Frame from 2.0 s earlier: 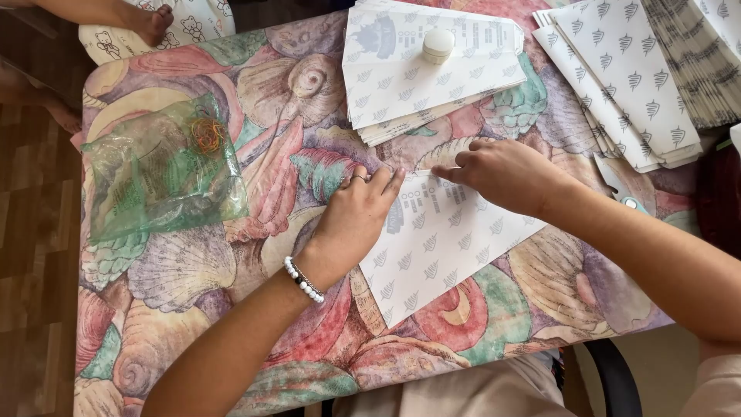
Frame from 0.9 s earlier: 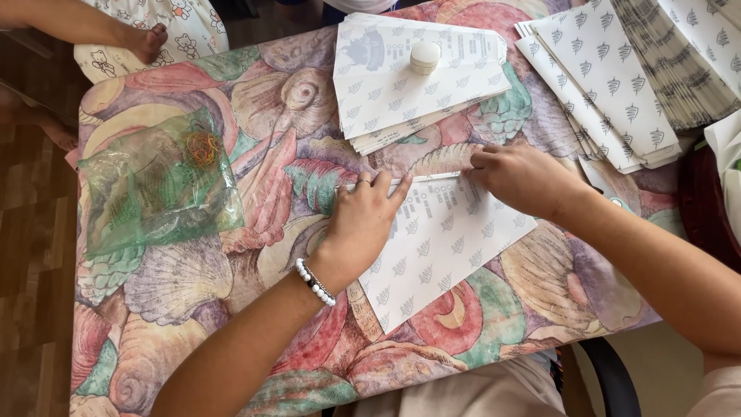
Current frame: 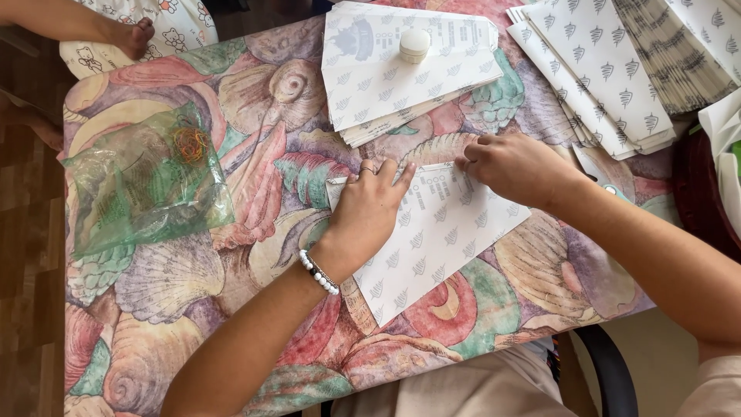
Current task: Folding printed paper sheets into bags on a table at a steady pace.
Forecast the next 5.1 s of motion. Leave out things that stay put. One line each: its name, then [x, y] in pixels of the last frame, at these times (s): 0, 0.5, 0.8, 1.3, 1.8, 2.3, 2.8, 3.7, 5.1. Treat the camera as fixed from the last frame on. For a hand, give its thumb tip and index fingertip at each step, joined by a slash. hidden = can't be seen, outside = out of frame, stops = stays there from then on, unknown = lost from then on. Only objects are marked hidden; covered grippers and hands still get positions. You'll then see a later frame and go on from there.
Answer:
white printed paper sheet: [419, 229] [419, 228] [419, 228] [418, 228] [420, 229] [423, 228] [426, 229] [489, 155] [450, 208]
left hand: [388, 197]/[411, 169] [394, 197]/[420, 166] [396, 198]/[422, 168] [369, 204]/[395, 176] [387, 203]/[408, 174] [399, 183]/[410, 173] [423, 189]/[433, 165] [430, 141]/[428, 137] [363, 191]/[367, 185]
right hand: [481, 171]/[481, 174] [492, 171]/[488, 173] [516, 168]/[511, 170] [466, 192]/[460, 186] [473, 175]/[458, 172] [507, 170]/[493, 171] [495, 180]/[460, 163] [574, 151]/[578, 49] [437, 176]/[406, 162]

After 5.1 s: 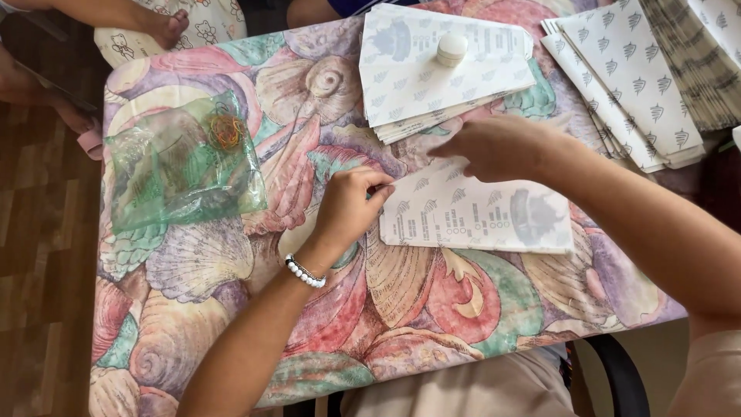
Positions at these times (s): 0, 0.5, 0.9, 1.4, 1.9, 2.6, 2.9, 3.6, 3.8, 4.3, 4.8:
white printed paper sheet: [477, 208] [484, 169] [477, 171] [480, 179] [490, 183] [475, 187] [475, 191] [475, 190] [472, 188] [472, 193] [476, 192]
left hand: [392, 187]/[397, 181] [382, 179]/[383, 171] [383, 178]/[384, 169] [386, 195]/[396, 186] [402, 236]/[403, 228] [400, 235]/[399, 231] [401, 232]/[396, 227] [404, 233]/[413, 230] [409, 235]/[419, 229] [411, 232]/[426, 226] [420, 230]/[436, 226]
right hand: [467, 177]/[436, 162] [537, 153]/[612, 74] [525, 158]/[548, 128] [451, 258]/[445, 232] [447, 259]/[443, 240] [445, 223]/[440, 220] [481, 221]/[476, 219] [453, 222]/[455, 221] [453, 223]/[456, 224] [494, 226]/[487, 217] [495, 226]/[489, 216]

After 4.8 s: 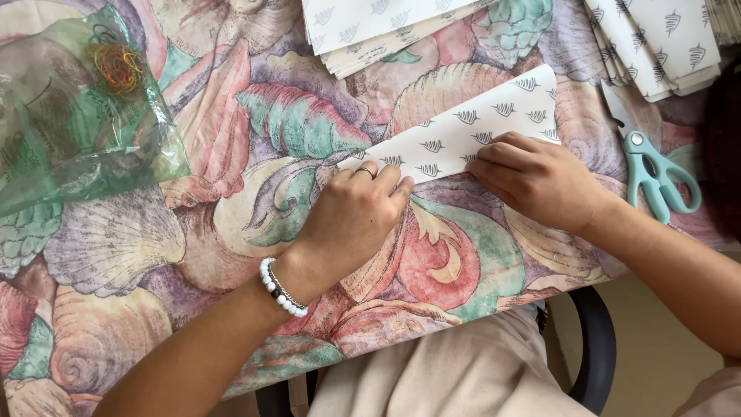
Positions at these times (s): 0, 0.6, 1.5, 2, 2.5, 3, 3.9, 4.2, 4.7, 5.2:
left hand: [388, 190]/[406, 184] [386, 198]/[406, 187] [386, 187]/[398, 181] [377, 193]/[396, 182] [352, 198]/[394, 173] [356, 192]/[389, 168] [376, 201]/[417, 175] [379, 194]/[425, 171] stops
right hand: [476, 180]/[468, 168] [500, 171]/[490, 161] [450, 190]/[447, 182] [404, 194]/[394, 150] [398, 188]/[377, 136] [426, 173]/[402, 134] [488, 172]/[468, 165] [501, 167]/[490, 159] [481, 169]/[479, 161] [495, 162]/[487, 156]

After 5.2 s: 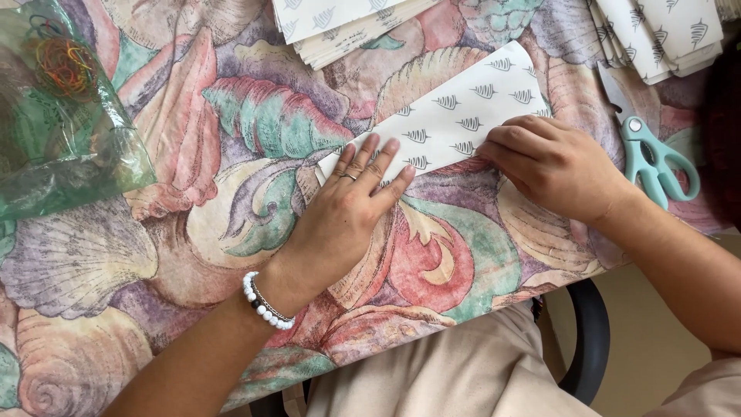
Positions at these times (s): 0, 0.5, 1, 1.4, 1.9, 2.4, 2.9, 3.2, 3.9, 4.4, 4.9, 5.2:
white printed paper sheet: [442, 123] [441, 121] [441, 120] [439, 121] [438, 122] [437, 119] [438, 120] [439, 122] [449, 118] [484, 112] [478, 165] [445, 157]
left hand: [369, 193]/[413, 167] [372, 186]/[405, 173] [374, 187]/[403, 174] [380, 190]/[399, 180] [373, 177]/[435, 148] [382, 179]/[430, 150] [407, 184]/[428, 144] [400, 182]/[437, 132] [440, 159]/[454, 114] [450, 110]/[442, 99] [460, 159]/[468, 137] [384, 170]/[396, 157]
right hand: [489, 156]/[480, 149] [509, 149]/[496, 142] [506, 147]/[494, 147] [489, 150]/[487, 147] [510, 148]/[495, 145] [519, 138]/[501, 140] [444, 137]/[421, 96] [511, 60]/[518, 60] [541, 141]/[524, 141] [621, 120]/[652, 70] [486, 149]/[476, 140] [658, 24]/[615, 47]

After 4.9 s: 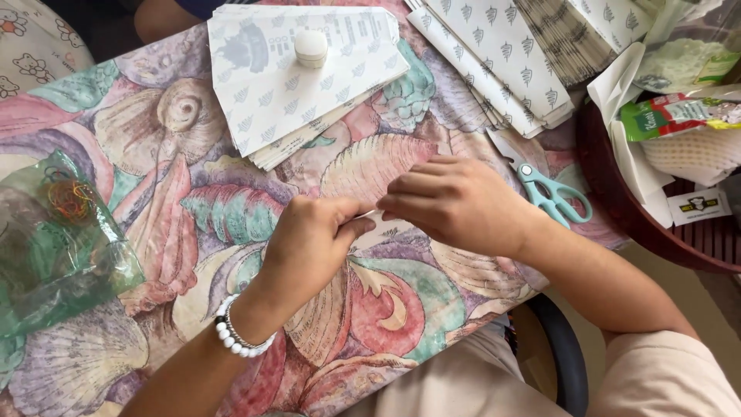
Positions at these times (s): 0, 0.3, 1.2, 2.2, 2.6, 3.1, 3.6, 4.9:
white printed paper sheet: [388, 229] [368, 225] hidden hidden hidden hidden hidden hidden
stack of folded leaf-print paper bags: [492, 56] [492, 56] [489, 40] [471, 46] [476, 39] [437, 6] [399, 92] [383, 208]
left hand: [376, 226]/[380, 208] [321, 244]/[330, 231] [451, 97]/[431, 91] [456, 84]/[441, 67] [466, 88]/[450, 70] [472, 76]/[459, 40] [366, 156]/[317, 118] [342, 242]/[308, 180]
right hand: [388, 218]/[379, 213] [486, 117]/[467, 132] [488, 40]/[535, 1] [479, 56]/[492, 32] [496, 57]/[499, 17] [479, 68]/[508, 9] [454, 140]/[459, 85] [402, 208]/[398, 194]

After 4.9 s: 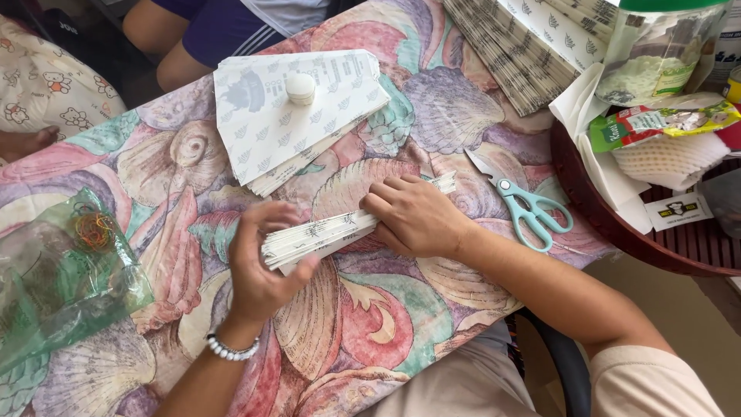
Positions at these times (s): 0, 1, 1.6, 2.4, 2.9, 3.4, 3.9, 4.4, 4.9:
stack of folded leaf-print paper bags: [353, 226] [350, 238] [345, 246] [361, 237] [357, 239] [358, 238] [359, 239] stops
left hand: [320, 258]/[288, 205] [335, 255]/[308, 240] [326, 256]/[316, 258] [340, 290]/[339, 212] [339, 290]/[337, 204] [369, 271]/[361, 222] [368, 272]/[364, 226] [368, 272]/[358, 244] [365, 279]/[361, 229]
right hand: [380, 226]/[376, 213] [376, 239]/[363, 194] [374, 225]/[386, 219] [402, 258]/[358, 195] [389, 252]/[382, 255] [382, 254]/[377, 253] [430, 241]/[427, 242] [412, 256]/[413, 235] [407, 254]/[392, 204]

